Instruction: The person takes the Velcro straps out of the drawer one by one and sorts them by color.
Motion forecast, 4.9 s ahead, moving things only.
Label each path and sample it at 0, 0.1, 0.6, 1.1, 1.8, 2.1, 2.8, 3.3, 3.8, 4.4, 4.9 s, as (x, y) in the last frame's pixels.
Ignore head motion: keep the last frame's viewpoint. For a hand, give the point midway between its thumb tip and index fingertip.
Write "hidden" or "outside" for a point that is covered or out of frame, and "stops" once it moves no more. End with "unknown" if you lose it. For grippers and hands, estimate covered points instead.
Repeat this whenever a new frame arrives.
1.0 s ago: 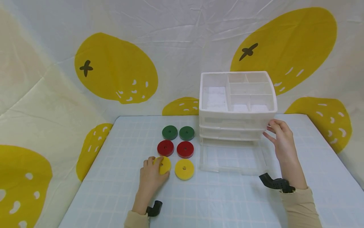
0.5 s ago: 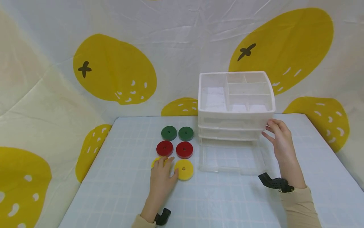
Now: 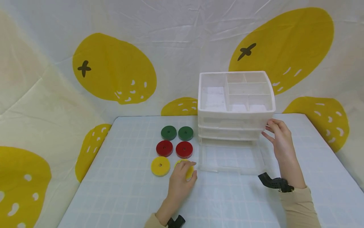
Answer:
clear plastic drawer: (232, 157) (232, 157) (232, 157) (232, 157) (231, 157) (231, 156) (231, 155) (231, 151) (230, 147) (229, 144) hidden
left hand: (196, 170) (200, 172) (220, 179) (229, 176) (232, 173) (232, 172) (232, 168) (231, 161) (230, 154) (230, 147) unknown

